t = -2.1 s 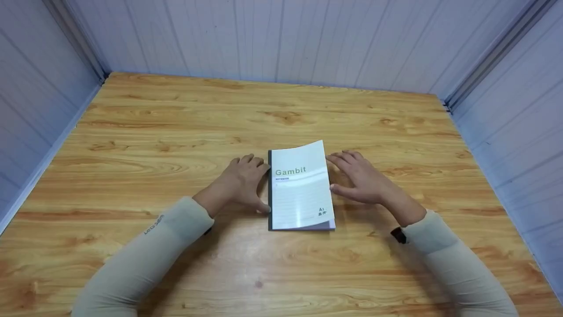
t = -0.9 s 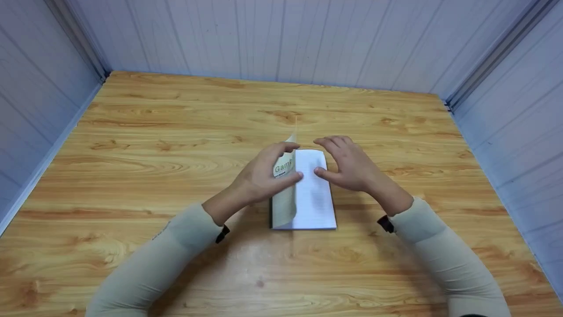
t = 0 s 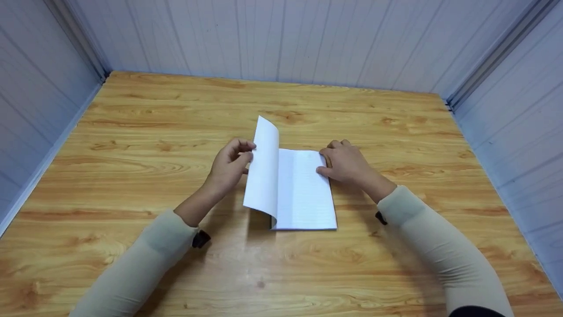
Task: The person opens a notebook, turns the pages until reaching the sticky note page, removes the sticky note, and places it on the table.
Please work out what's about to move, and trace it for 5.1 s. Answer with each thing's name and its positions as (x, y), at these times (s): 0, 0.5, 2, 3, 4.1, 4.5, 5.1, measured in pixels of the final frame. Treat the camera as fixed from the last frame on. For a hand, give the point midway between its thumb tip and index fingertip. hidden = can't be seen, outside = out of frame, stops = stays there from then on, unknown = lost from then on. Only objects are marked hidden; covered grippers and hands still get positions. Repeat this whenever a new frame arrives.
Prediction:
white Gambit notebook: (289, 185) (280, 183) stops
left hand: (250, 149) (234, 146) (232, 146) (232, 146) (237, 148) (233, 150) (229, 149)
right hand: (315, 159) (315, 160) (318, 154) (295, 153) (262, 173) (282, 166) (312, 165)

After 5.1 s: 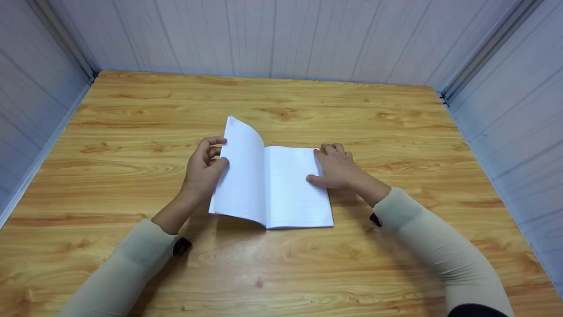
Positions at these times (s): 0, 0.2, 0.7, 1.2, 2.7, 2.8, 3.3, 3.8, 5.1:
right hand: (307, 162) (307, 162) (306, 163) (308, 156) (271, 168) (268, 170) (256, 182) (285, 165) (303, 165)

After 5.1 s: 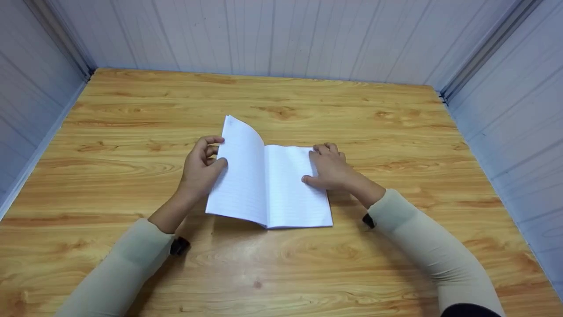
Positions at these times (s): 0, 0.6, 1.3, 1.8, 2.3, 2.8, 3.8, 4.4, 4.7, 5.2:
right hand: (302, 164) (300, 164) (306, 147) (288, 150) (272, 169) (258, 176) (303, 160) unknown

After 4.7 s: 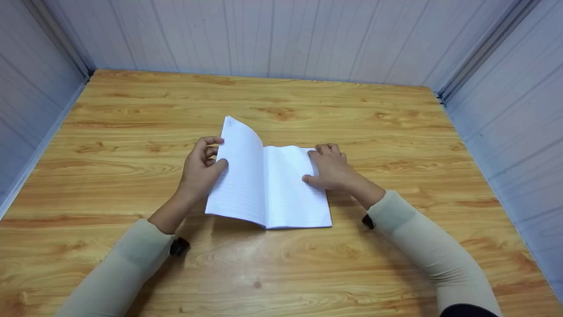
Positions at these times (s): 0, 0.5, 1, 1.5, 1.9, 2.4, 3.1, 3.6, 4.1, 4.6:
right hand: (302, 163) (301, 165) (300, 162) (311, 151) (304, 148) (290, 155) (278, 165) (267, 172) (258, 173) (265, 175)

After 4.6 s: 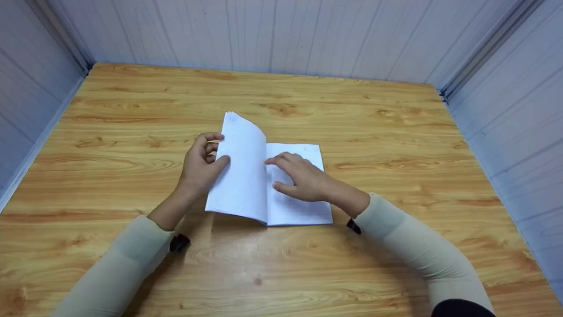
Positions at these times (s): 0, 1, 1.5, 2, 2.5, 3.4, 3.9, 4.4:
right hand: (266, 171) (304, 160) (303, 160) (302, 158) (301, 153) (299, 148) (280, 161) (269, 170)

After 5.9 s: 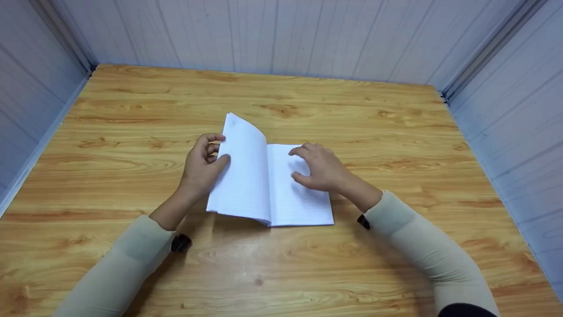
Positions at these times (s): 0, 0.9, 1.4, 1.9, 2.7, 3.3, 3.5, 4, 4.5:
right hand: (288, 163) (304, 161) (303, 160) (302, 159) (309, 148) (289, 154) (281, 163) (270, 175) (261, 179)

